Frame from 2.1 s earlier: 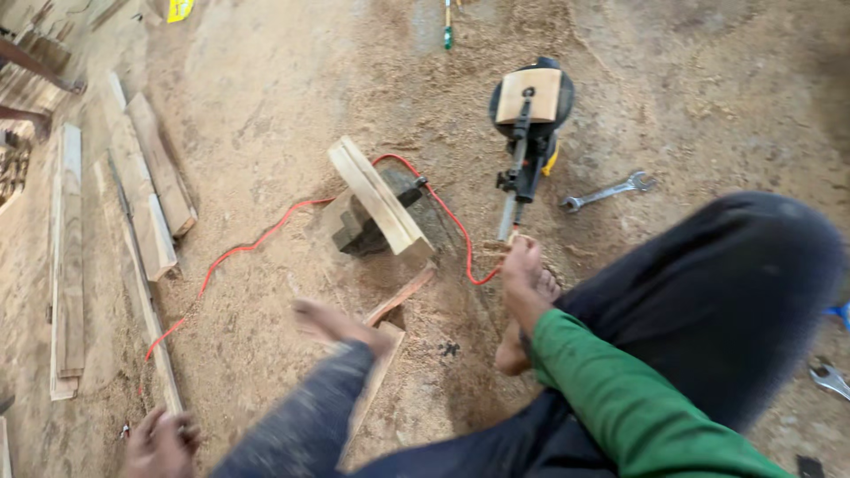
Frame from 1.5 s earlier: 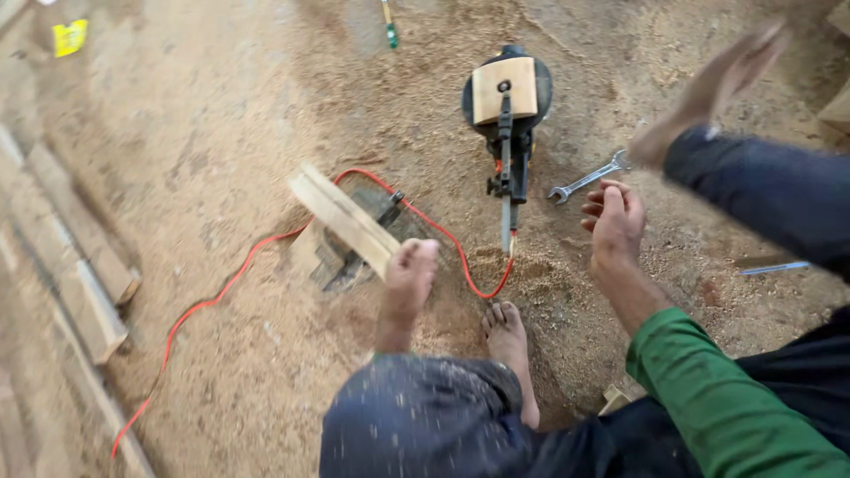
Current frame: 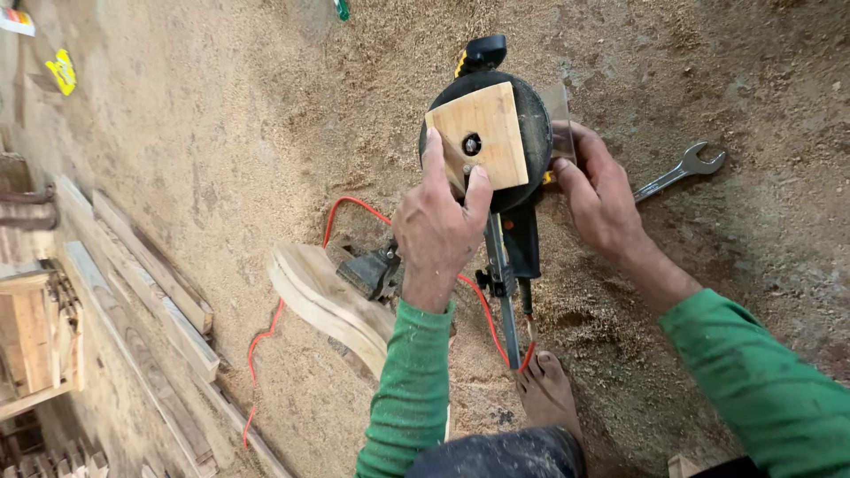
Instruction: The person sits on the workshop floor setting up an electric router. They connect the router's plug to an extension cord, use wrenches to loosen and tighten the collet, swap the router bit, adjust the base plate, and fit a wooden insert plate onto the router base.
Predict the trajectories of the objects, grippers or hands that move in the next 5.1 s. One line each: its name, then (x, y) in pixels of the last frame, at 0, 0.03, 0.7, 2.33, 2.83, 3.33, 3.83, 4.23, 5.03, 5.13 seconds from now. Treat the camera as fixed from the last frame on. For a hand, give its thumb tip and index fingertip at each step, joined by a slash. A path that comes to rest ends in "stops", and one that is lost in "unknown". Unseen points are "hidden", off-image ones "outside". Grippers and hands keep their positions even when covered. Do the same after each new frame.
black and yellow electric router: (489, 143) (489, 144) (473, 158) (471, 165) (472, 167) (475, 163) (478, 154) (478, 157) (485, 162) (487, 161)
curved wooden leg with a slot: hidden hidden hidden outside (661, 21) (660, 24) (679, 34) stops
left hand: (479, 173)/(425, 131) (478, 173)/(424, 132) (468, 186)/(416, 142) (463, 200)/(411, 152) (449, 207)/(403, 159) (450, 196)/(409, 152) (455, 181)/(411, 139) (425, 239)/(387, 207) (466, 335)/(469, 333) (468, 343)/(472, 341)
right hand: (564, 163)/(552, 128) (564, 162)/(553, 130) (541, 172)/(531, 177) outside (656, 137)/(775, 84) (653, 134)/(772, 69) (643, 254)/(652, 226) (548, 313)/(536, 303) (480, 324)/(471, 321) (485, 322)/(476, 327)

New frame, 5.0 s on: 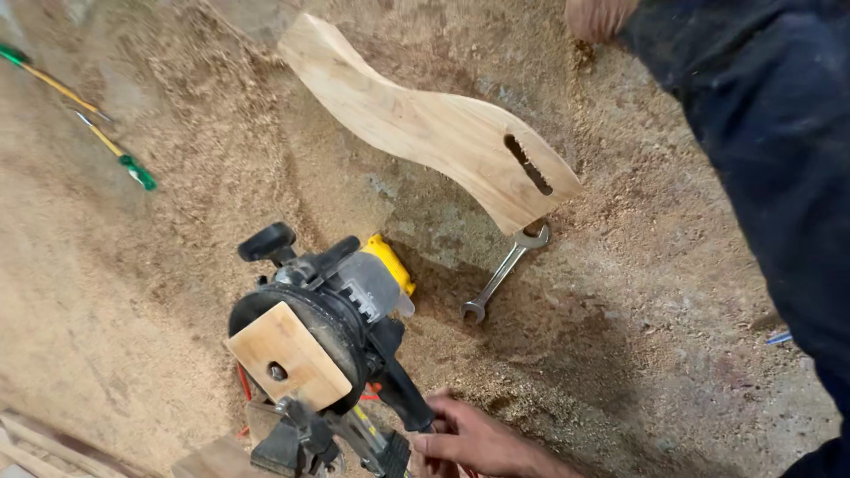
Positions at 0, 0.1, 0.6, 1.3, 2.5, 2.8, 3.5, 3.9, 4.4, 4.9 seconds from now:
black and yellow electric router: (325, 319) (325, 319) (321, 317) (322, 316) (376, 257) (373, 259) (371, 280) stops
steel open-ended wrench: (505, 271) (505, 271) (505, 271) (505, 271) (505, 271) (505, 271) (505, 271) (505, 271) (509, 254) (520, 295)
red-tipped router bit: hidden hidden hidden hidden hidden hidden hidden hidden (567, 232) (556, 192)
left hand: (432, 413)/(436, 404) (438, 418)/(443, 409) (445, 412)/(453, 405) (448, 434)/(450, 423) (444, 376)/(434, 369) (465, 396)/(457, 390) (452, 433)/(441, 434) (481, 345)/(481, 325) (499, 275)/(493, 269) (521, 308)/(500, 302)
right hand: (418, 440)/(413, 431) (421, 436)/(420, 435) (420, 422)/(424, 434) (422, 363)/(416, 358) (417, 304)/(423, 283) (444, 334)/(450, 293) (475, 390)/(477, 345) (496, 312)/(482, 309) (576, 243)/(573, 229) (571, 210)/(569, 193)

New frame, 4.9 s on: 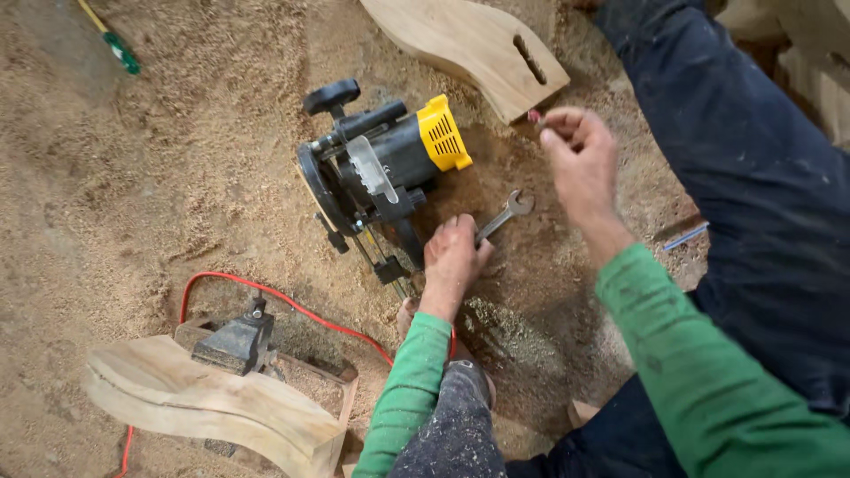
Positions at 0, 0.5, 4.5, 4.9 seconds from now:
steel open-ended wrench: (489, 227) (493, 226) (416, 287) (417, 288)
red-tipped router bit: (537, 119) (520, 71) hidden hidden
left hand: (487, 242)/(470, 235) (488, 241)/(472, 231) (428, 298)/(435, 305) (429, 296)/(434, 308)
right hand: (545, 135)/(545, 121) (524, 78)/(530, 76) (360, 175)/(368, 181) (326, 148)/(342, 153)

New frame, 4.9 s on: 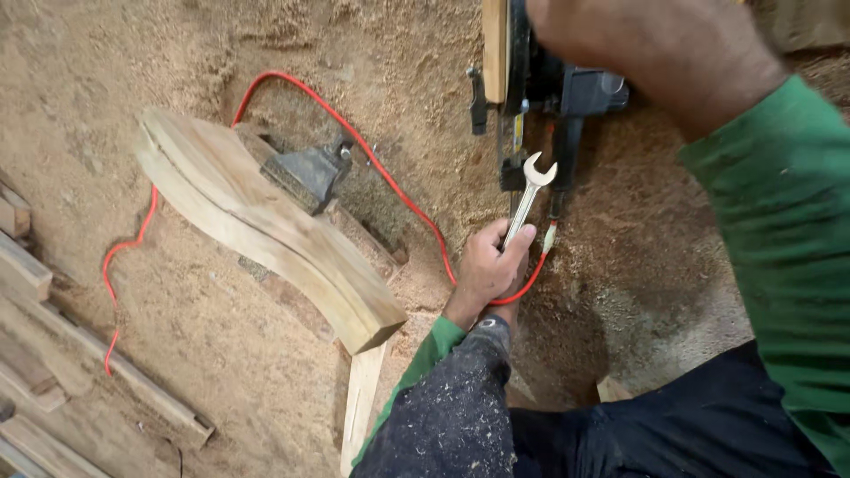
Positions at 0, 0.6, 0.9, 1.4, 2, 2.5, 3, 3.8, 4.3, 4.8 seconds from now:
black and yellow electric router: (564, 73) (564, 73) (564, 73) (564, 73) (564, 73) (564, 73) (564, 73) (564, 73) (585, 58) (604, 44)
steel open-ended wrench: (519, 215) (519, 216) (517, 216) (516, 216) (517, 215) (517, 215) (518, 214) (517, 217) (528, 94) (537, 95)
steel open-ended wrench: hidden (583, 35) (580, 19) (595, 92) (614, 18) (590, 53) (569, 73) hidden hidden hidden
left hand: (528, 229)/(521, 242) (528, 230)/(527, 237) (527, 229)/(520, 245) (527, 229)/(522, 244) (528, 230)/(521, 246) (525, 229)/(522, 243) (527, 228)/(523, 240) (526, 231)/(517, 245) (502, 159)/(513, 112) (536, 48)/(555, 20)
right hand: outside/(575, 8) (567, 38)/(575, 33) (551, 37)/(544, 27) (597, 104)/(599, 93) (615, 40)/(608, 36) (601, 57)/(596, 18) (561, 82)/(566, 71) unknown

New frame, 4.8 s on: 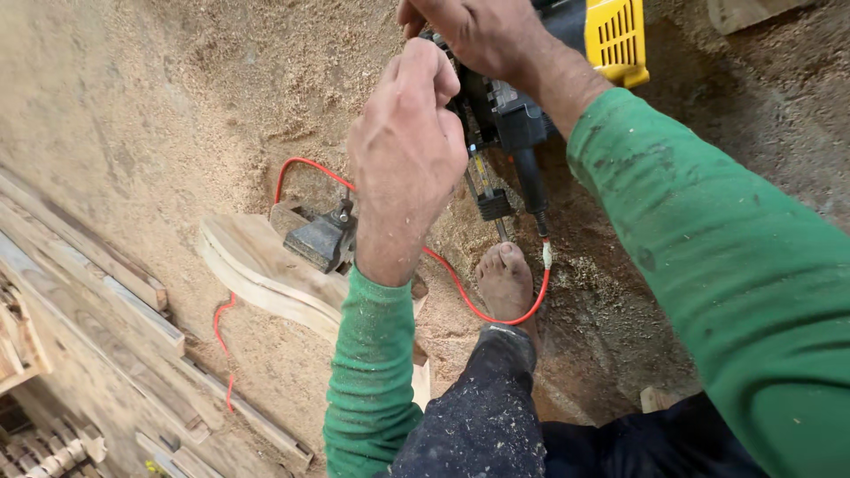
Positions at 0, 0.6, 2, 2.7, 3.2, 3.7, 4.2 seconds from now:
black and yellow electric router: (531, 66) (523, 67) (540, 36) stops
steel open-ended wrench: (459, 137) (475, 132) hidden hidden hidden hidden hidden
left hand: (436, 104)/(438, 82) (474, 142)/(479, 133) (480, 71)/(461, 25) (482, 59)/(471, 58) (506, 91)/(485, 75) (504, 70)/(490, 73) (503, 67)/(490, 69)
right hand: outside/(408, 17) outside/(406, 22) outside/(436, 18) outside/(430, 26) outside/(430, 19) outside/(433, 11) outside/(434, 9)

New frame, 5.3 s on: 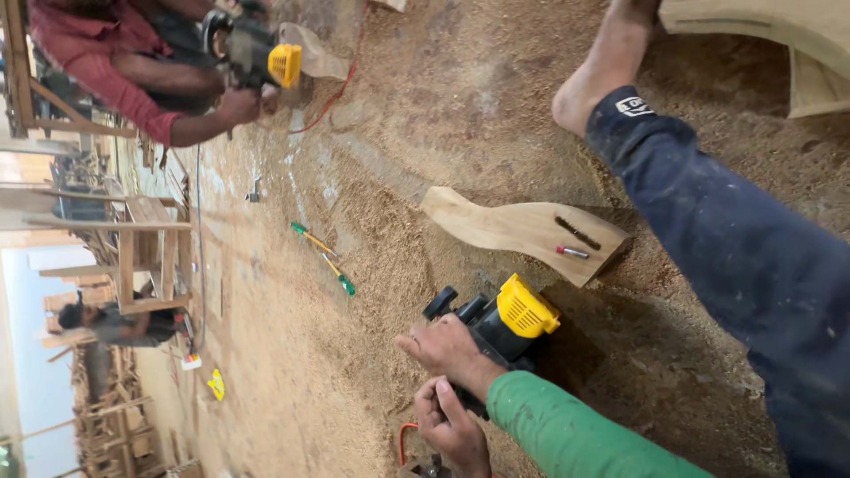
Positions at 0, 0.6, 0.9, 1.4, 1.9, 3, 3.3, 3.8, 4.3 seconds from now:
black and yellow electric router: (491, 335) (492, 337) (494, 333) (497, 330) (498, 329) (499, 326) (500, 324) stops
left hand: (441, 385)/(443, 380) (434, 393)/(439, 388) (438, 387)/(443, 382) (442, 383)/(446, 378) (442, 381)/(447, 377) (444, 378)/(448, 373) (445, 377)/(450, 373) (446, 375)/(450, 370) (450, 368)/(455, 363)
right hand: (409, 350)/(407, 342) (406, 351)/(403, 346) (411, 347)/(403, 342) (415, 345)/(406, 336) (419, 344)/(404, 335) (428, 344)/(408, 330) (429, 342)/(410, 328) (423, 336)/(413, 327) (411, 324)/(431, 331)

